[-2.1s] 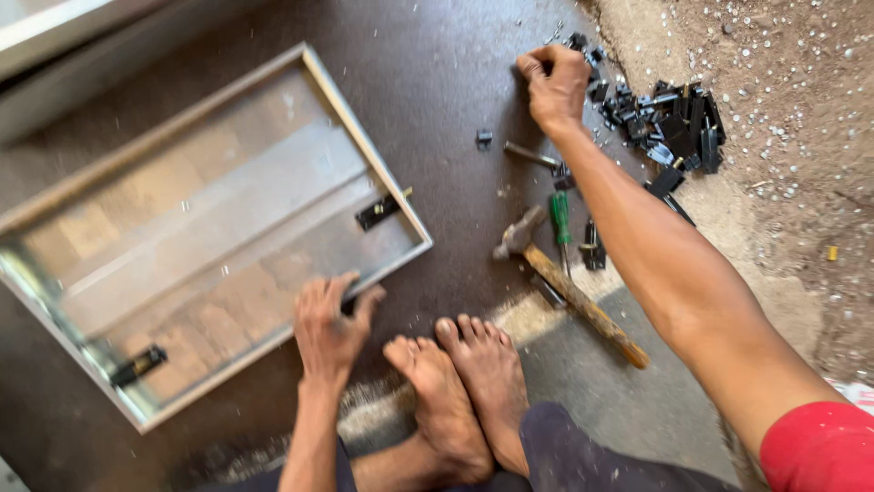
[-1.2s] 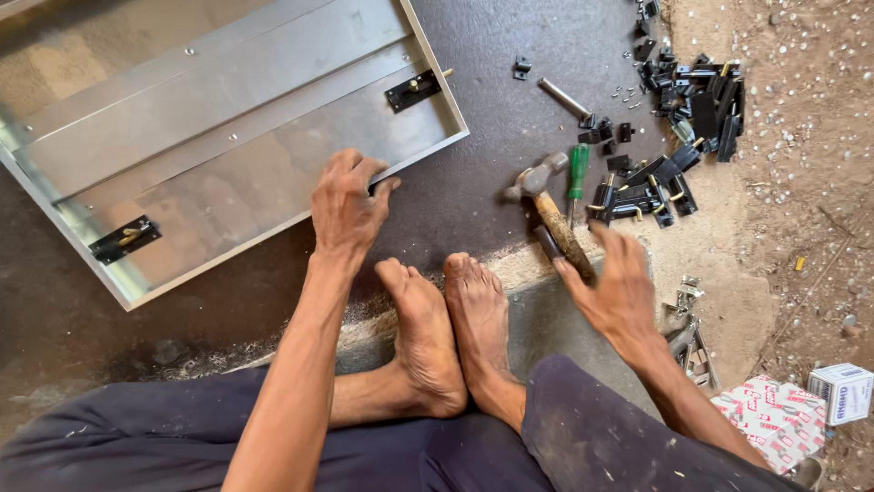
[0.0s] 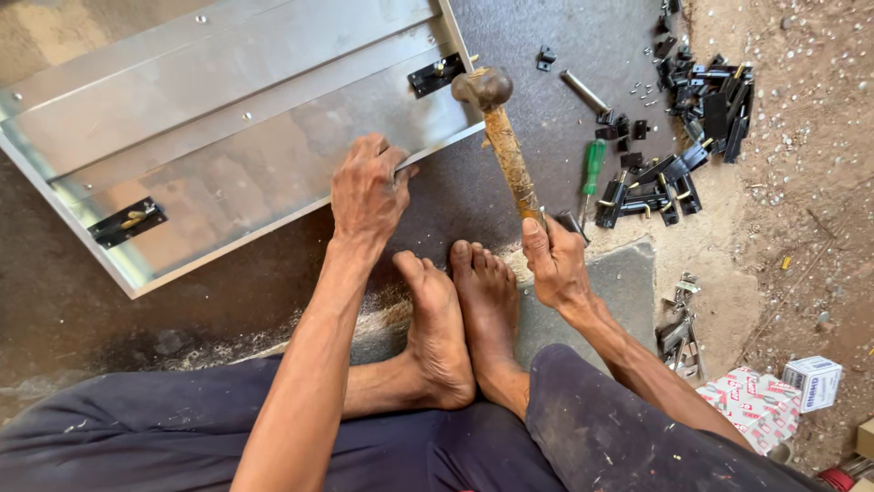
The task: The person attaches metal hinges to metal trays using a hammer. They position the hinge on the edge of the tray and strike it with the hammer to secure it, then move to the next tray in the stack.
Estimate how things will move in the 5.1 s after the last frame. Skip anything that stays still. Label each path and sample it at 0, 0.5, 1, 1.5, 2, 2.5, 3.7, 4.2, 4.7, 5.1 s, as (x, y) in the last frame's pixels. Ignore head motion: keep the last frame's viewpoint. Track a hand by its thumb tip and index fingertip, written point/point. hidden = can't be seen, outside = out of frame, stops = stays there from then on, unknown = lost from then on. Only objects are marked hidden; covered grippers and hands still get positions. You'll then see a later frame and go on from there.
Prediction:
shallow metal tray: (218, 98) (218, 98) (218, 98) (218, 98) (218, 98) (241, 102) hidden hidden hidden hidden
shallow metal tray: hidden hidden hidden hidden hidden hidden outside outside (154, 26) (178, 142)
wooden-handled hammer: (508, 153) (494, 156) (515, 122) (659, 111) (535, 189) hidden (556, 223) (556, 223) (515, 205) (508, 214)
left hand: (411, 172)/(403, 159) (411, 92)/(392, 82) (412, 73)/(388, 42) (415, 81)/(391, 53) (442, 70)/(397, 63) (363, 210)/(374, 224) unknown
right hand: (529, 224)/(529, 248) (526, 222)/(524, 246) (549, 200)/(541, 231) (587, 193)/(555, 203) (561, 241)/(571, 255) (422, 188)/(416, 156) (265, 73)/(263, 62) (365, 93)/(366, 75) (525, 238)/(539, 206) (515, 242)/(533, 211)

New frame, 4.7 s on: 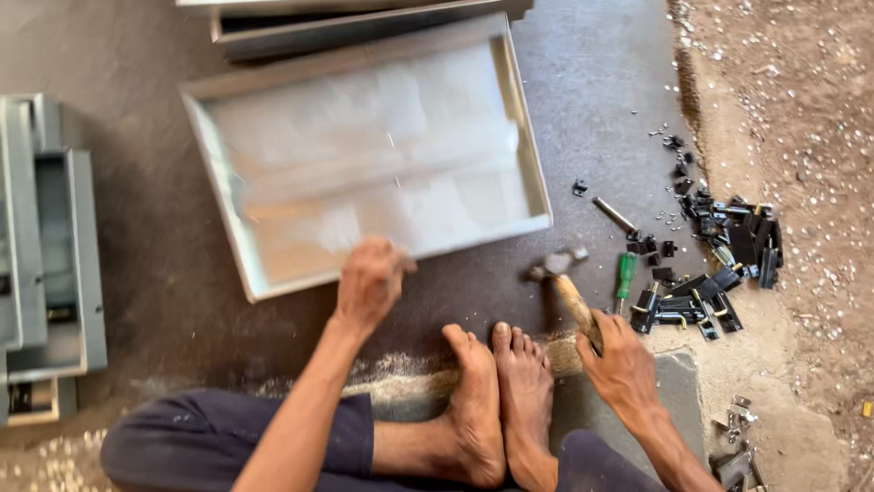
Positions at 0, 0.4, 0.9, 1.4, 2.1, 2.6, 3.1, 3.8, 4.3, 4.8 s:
shallow metal tray: (371, 157) (367, 221) (441, 211) (441, 211) (441, 211) (441, 211) (441, 211) (382, 212) (371, 225) (371, 225)
wooden-handled hammer: (575, 303) (569, 310) (602, 380) (602, 380) (602, 380) (602, 380) (602, 380) (602, 380) (588, 360) (584, 291)
black hinge with brass pin: hidden hidden hidden (637, 332) (451, 256) (473, 292) (522, 186) (522, 172) (534, 178) (531, 181)
small dark metal block: hidden (402, 300) (364, 318) hidden hidden hidden hidden (450, 198) (465, 197) (461, 197)
left hand: (406, 257)/(408, 260) (430, 298)/(407, 296) (388, 318)/(372, 313) (597, 336)/(589, 295) (420, 279)/(419, 255) (428, 308)/(437, 291) (474, 197)/(480, 191) (483, 201)/(481, 182) (495, 201)/(490, 184) (495, 198)/(491, 182)
right hand: (581, 337)/(595, 311) (572, 338)/(590, 314) (658, 310)/(694, 286) (635, 322)/(637, 315) (670, 227)/(668, 222) (565, 241)/(564, 230) (544, 194)/(541, 182) (506, 209)/(516, 206) (576, 361)/(607, 341) (600, 341)/(598, 335)

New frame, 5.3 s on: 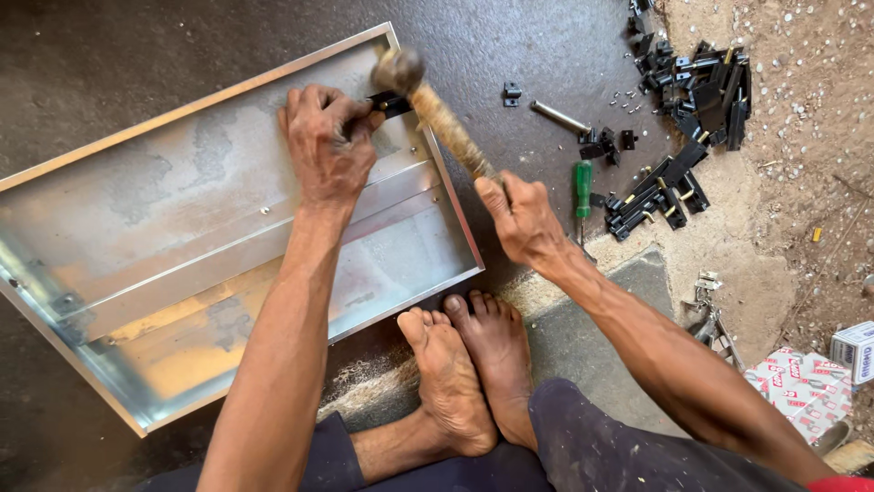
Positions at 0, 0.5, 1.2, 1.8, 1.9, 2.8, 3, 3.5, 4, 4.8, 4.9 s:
wooden-handled hammer: (453, 137) (523, 189) (537, 203) (470, 116) (493, 99) (597, 154) (551, 159) (540, 116) (471, 134) (588, 254) (588, 254)
black hinge with brass pin: (385, 107) (388, 107) (388, 107) (388, 107) (388, 107) (388, 107) (388, 107) (388, 107) (388, 107) (413, 111) (411, 111)
thin steel punch: (560, 118) (560, 118) (368, 51) (378, 70) (379, 80) (522, 110) stops
thick dark steel punch: hidden hidden hidden hidden hidden (461, 115) (382, 84) (389, 83) (375, 61) (542, 110) (542, 110)
left hand: (379, 117)/(367, 110) (381, 132)/(376, 95) (374, 54)/(375, 44) (379, 87)/(381, 72) (376, 90)/(377, 73) (470, 132)/(472, 114) (378, 90)/(380, 57) (375, 90)/(376, 61) (370, 73)/(374, 52) (397, 132)/(373, 121) (393, 131)/(372, 123)
right hand: (490, 189)/(502, 208) (543, 241)/(540, 266) (558, 261)/(556, 279) (529, 179)/(538, 188) (533, 184)/(539, 200) (612, 220)/(603, 253) (572, 226)/(568, 257) (541, 200)/(536, 214) (527, 203)/(528, 209) outside unknown

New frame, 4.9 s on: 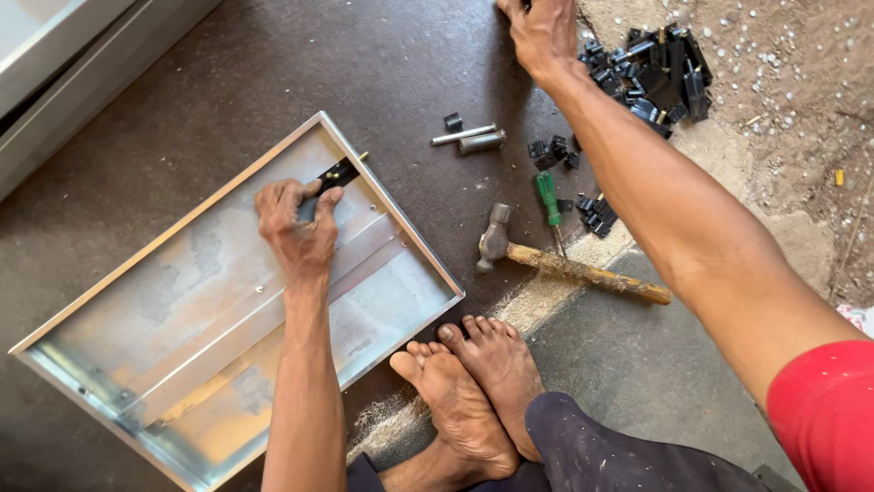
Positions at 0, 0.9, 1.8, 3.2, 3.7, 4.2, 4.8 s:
wooden-handled hammer: (567, 268) (567, 268) (567, 268) (411, 185) (446, 183) (403, 195) (428, 256)
black hinge with brass pin: (335, 176) (305, 168) stops
small dark metal block: (307, 209) (355, 358) (355, 345) hidden hidden hidden hidden
left hand: (339, 190)/(317, 188) (376, 342)/(358, 341) (367, 334)/(356, 337) (312, 155)/(257, 110) (324, 155)/(252, 98) (317, 157)/(243, 93) (315, 157)/(243, 98)

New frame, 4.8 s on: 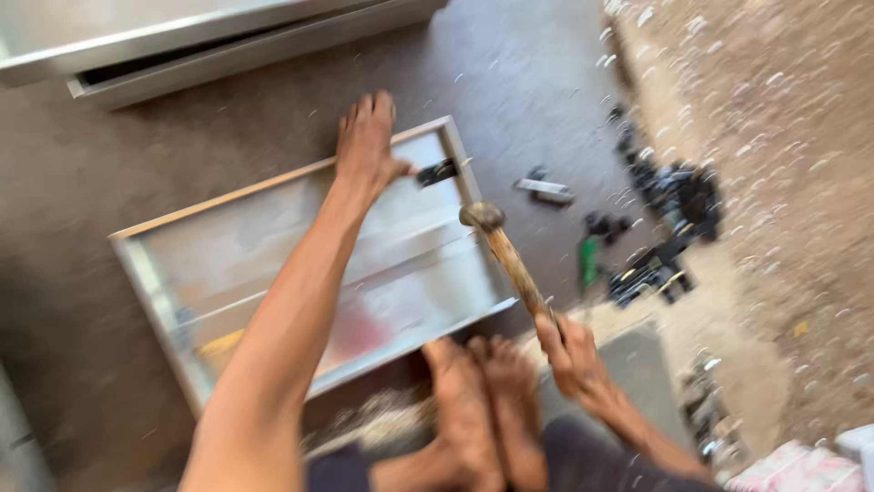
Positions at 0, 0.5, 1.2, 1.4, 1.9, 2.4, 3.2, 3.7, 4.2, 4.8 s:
shallow metal tray: (321, 273) (321, 273) (189, 124) (286, 254) (297, 234) (297, 234) (297, 234) (297, 234) (269, 224) (269, 223)
wooden-handled hammer: (513, 269) (556, 180) (544, 196) stops
black hinge with brass pin: (437, 172) (437, 172) (224, 305) (138, 358) (203, 337) stops
black hinge with brass pin: hidden hidden hidden hidden hidden (518, 257) (403, 236) (412, 231) (416, 233) (428, 222)
left hand: (417, 168)/(385, 103) (433, 220)/(408, 208) (250, 412)/(106, 300) (284, 375)/(286, 335) (416, 291)/(397, 292) (492, 292)/(478, 262) (400, 246)/(409, 233) (413, 243)/(412, 226) (415, 243)/(410, 228) (426, 236)/(415, 218)
right hand: (547, 316)/(538, 315) (583, 219)/(596, 211) (477, 273)/(483, 246) (401, 315)/(383, 307) (642, 240)/(678, 230) (604, 251)/(607, 223) (604, 142)/(601, 145) (478, 205)/(473, 198) (443, 247)/(454, 236) (529, 224)/(566, 191)

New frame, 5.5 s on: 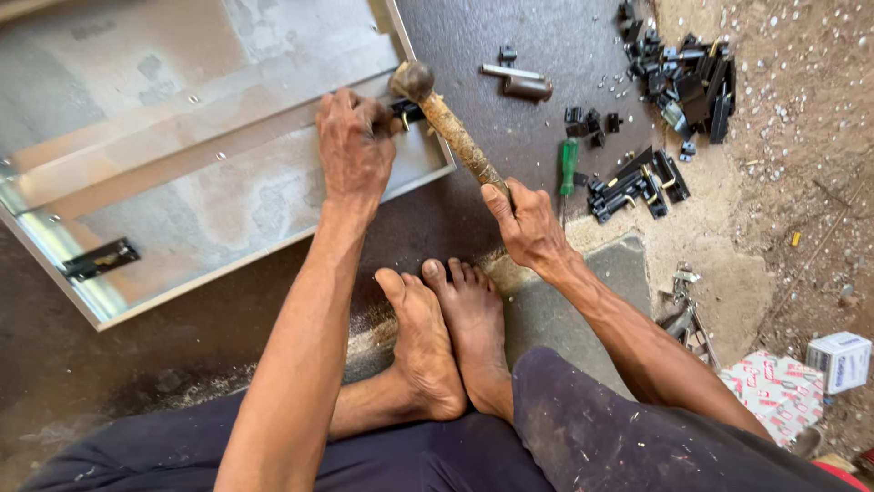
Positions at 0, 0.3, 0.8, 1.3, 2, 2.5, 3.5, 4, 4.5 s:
wooden-handled hammer: (462, 144) (464, 135) (556, 205) (534, 218) (515, 140) (565, 198) (532, 166) (483, 166) (519, 158)
thin steel punch: (511, 72) (511, 72) (506, 71) (441, 73) (465, 102) (552, 107) (524, 211) stops
thick dark steel punch: (527, 89) (527, 89) (527, 89) (527, 89) (527, 89) (527, 89) (415, 103) (409, 97) (405, 76)
left hand: (397, 120)/(384, 122) (395, 122)/(383, 115) (471, 65)/(484, 60) (418, 95)/(432, 81) (423, 107)/(435, 92) (478, 138)/(481, 114) (408, 108)/(414, 88) (407, 103)/(409, 82) (417, 94)/(419, 77)
right hand: (494, 193)/(506, 209) (498, 190)/(505, 213) (561, 257)/(553, 283) (552, 264)/(559, 289) (556, 203)/(568, 231) (576, 251)/(579, 278) (558, 222)/(552, 246) (523, 223)/(526, 242) (554, 223)/(546, 226)

